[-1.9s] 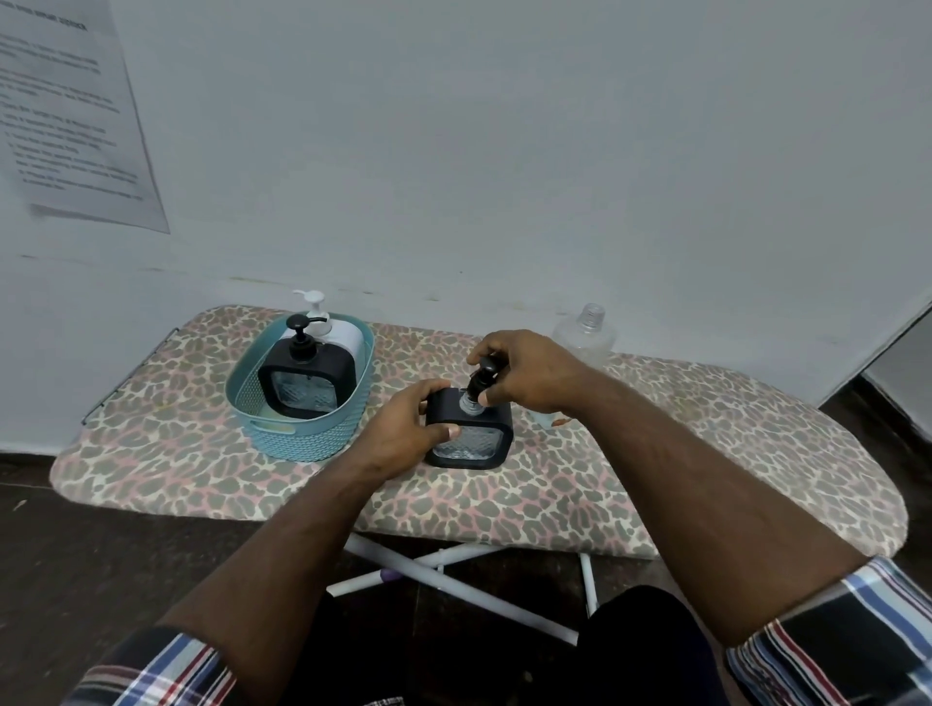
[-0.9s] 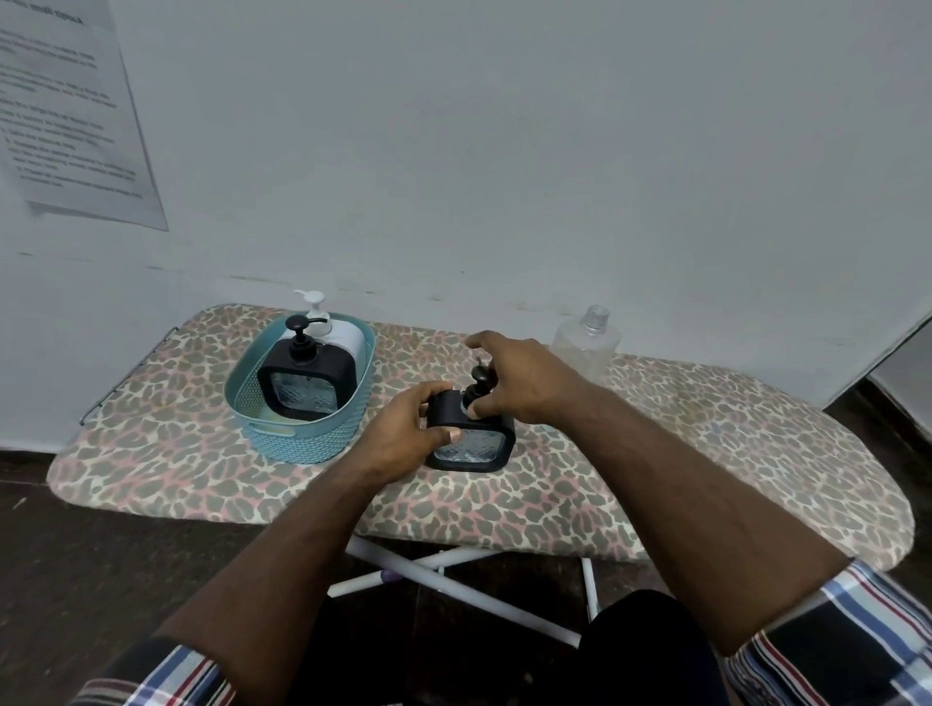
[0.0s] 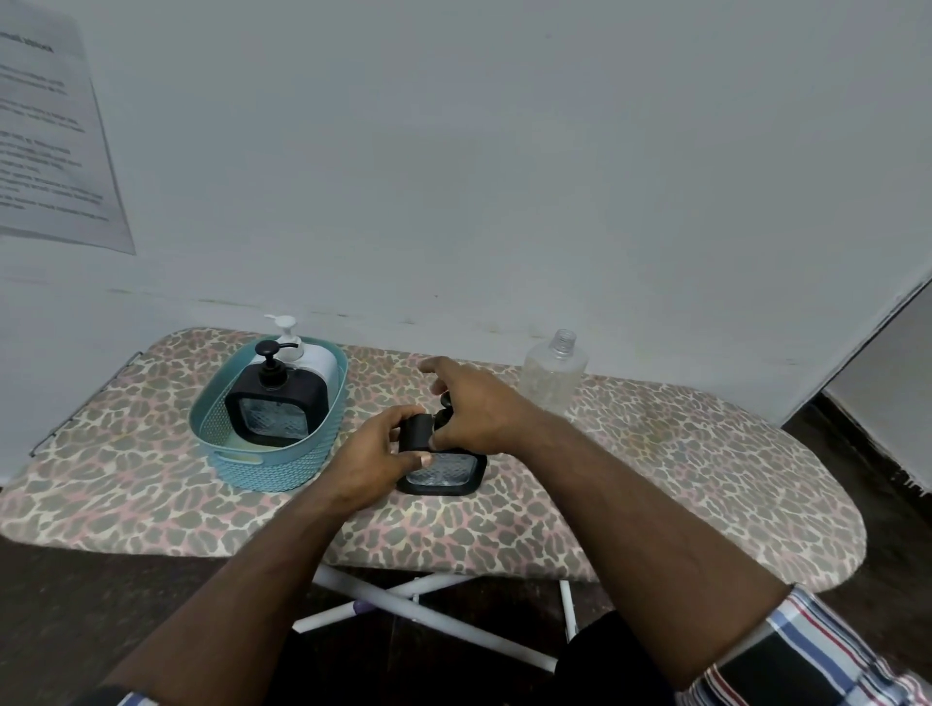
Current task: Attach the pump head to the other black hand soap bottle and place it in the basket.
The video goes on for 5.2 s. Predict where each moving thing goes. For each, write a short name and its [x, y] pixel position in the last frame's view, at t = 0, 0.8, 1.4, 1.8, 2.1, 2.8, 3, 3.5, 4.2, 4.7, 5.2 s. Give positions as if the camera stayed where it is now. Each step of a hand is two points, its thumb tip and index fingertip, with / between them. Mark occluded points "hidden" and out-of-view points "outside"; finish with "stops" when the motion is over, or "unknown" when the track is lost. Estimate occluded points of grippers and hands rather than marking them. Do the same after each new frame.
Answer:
black square soap bottle: [441, 457] [441, 458] [442, 457] [439, 457] [437, 458] [442, 456] [442, 454] [339, 354] [254, 410] [255, 423] [259, 422]
small black pump head: [446, 408] [448, 410] [451, 409] [447, 408] [447, 410] [450, 411] [449, 407] [357, 281] [253, 358] [253, 391] [256, 391]
left hand: [424, 458]/[425, 414] [426, 459]/[422, 410] [429, 457]/[424, 412] [431, 455]/[425, 413] [434, 456]/[423, 412] [430, 456]/[424, 411] [431, 453]/[421, 407] [256, 322]/[270, 308] [202, 386]/[206, 400] [212, 407]/[217, 419] [213, 409]/[199, 413]
right hand: [428, 437]/[423, 364] [427, 439]/[441, 362] [442, 433]/[447, 363] [432, 433]/[452, 369] [434, 431]/[454, 382] [490, 371]/[480, 360] [472, 473]/[464, 416] [363, 364]/[377, 316] [266, 423]/[279, 381] [265, 444]/[280, 405] [270, 433]/[286, 408]

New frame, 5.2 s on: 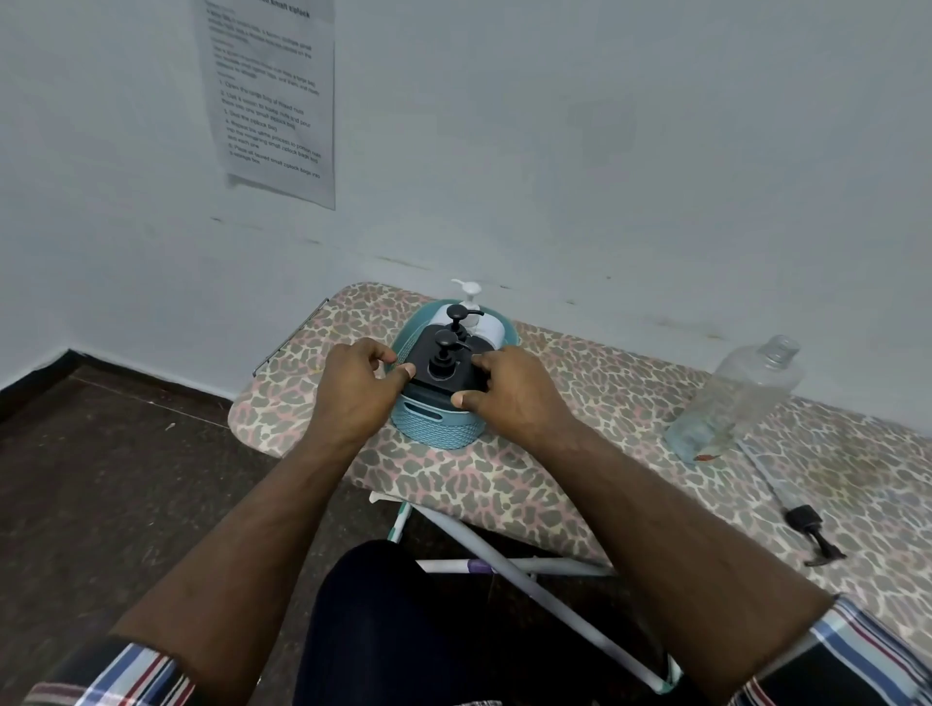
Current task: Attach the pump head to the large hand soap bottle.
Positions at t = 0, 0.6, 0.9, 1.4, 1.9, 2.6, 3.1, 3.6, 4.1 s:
large clear soap bottle: [732, 403] [732, 403] [732, 403] [738, 395] [716, 393] [626, 403] stops
black pump head with long tube: [808, 525] [808, 525] [808, 525] [826, 506] [847, 484] [880, 264] [905, 188] outside outside
left hand: [407, 362]/[393, 364] [558, 442]/[559, 389] [676, 464]/[666, 412] [772, 450]/[742, 384] [749, 413]/[713, 381] [633, 424]/[621, 384] [634, 421]/[622, 378] stops
right hand: [455, 394]/[466, 373] [570, 434]/[566, 383] [683, 458]/[669, 420] [813, 509]/[790, 477] [838, 456]/[842, 448] [831, 287]/[845, 268] [873, 204]/[866, 195] [899, 189]/[897, 180] [913, 182]/[901, 176]

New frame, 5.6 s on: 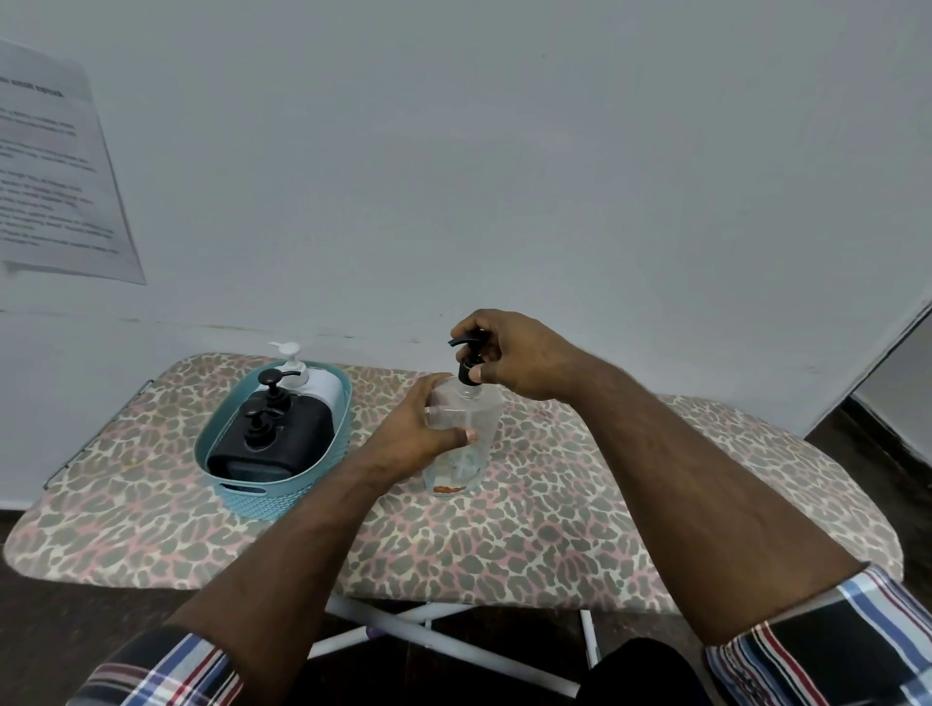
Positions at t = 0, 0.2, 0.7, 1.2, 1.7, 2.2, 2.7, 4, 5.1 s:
left hand: [476, 430]/[454, 378] [483, 411]/[471, 368] [485, 418]/[479, 380] [489, 415]/[477, 373] [487, 417]/[478, 379] [487, 419]/[481, 377] [488, 421]/[478, 376] [491, 418]/[484, 370] [485, 420]/[487, 373]
right hand: [475, 373]/[458, 339] [468, 373]/[459, 330] [460, 380]/[462, 336] [468, 387]/[459, 332] [453, 384]/[466, 314] [465, 382]/[473, 315] [503, 341]/[481, 314] [473, 397]/[480, 321] [465, 392]/[480, 333]

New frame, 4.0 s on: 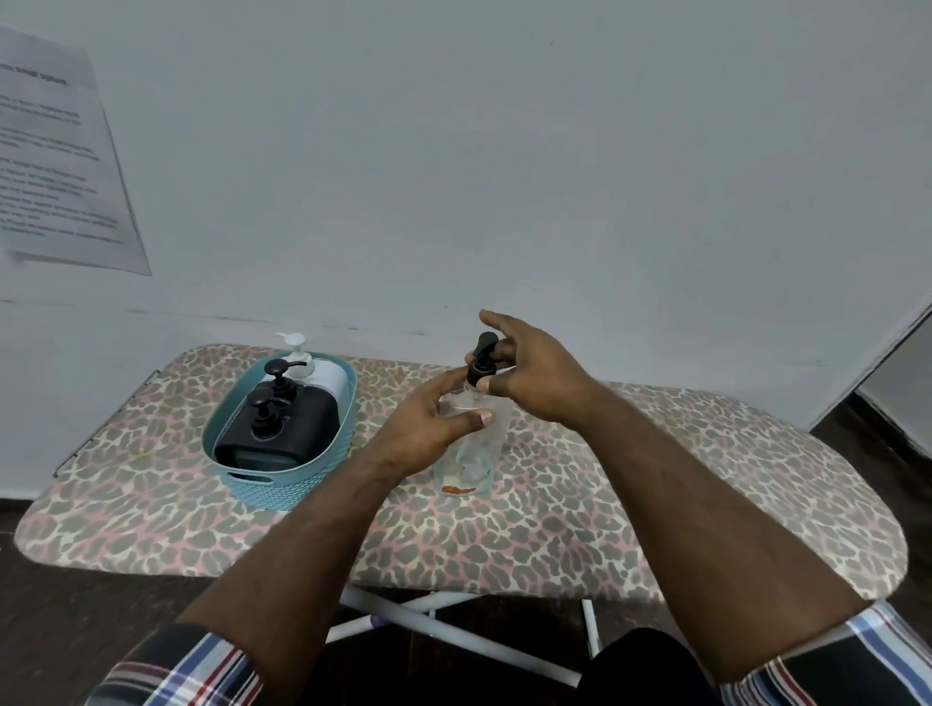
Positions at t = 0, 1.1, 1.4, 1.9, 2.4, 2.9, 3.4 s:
large clear soap bottle: [472, 435] [472, 441] [506, 429] [475, 430] [485, 365] [479, 343] [479, 349]
black pump head with long tube: [482, 361] [485, 360] [551, 370] [486, 356] [497, 291] [488, 281] [487, 288]
left hand: [497, 409]/[491, 361] [491, 411]/[493, 364] [469, 457]/[421, 390] [458, 485]/[437, 435] [465, 419]/[477, 372] [466, 388]/[481, 349] [458, 404]/[454, 356]
right hand: [479, 387]/[486, 312] [471, 382]/[486, 324] [556, 374]/[554, 358] [507, 458]/[511, 419] [510, 394]/[502, 372] [502, 371]/[500, 350] [496, 384]/[495, 359]

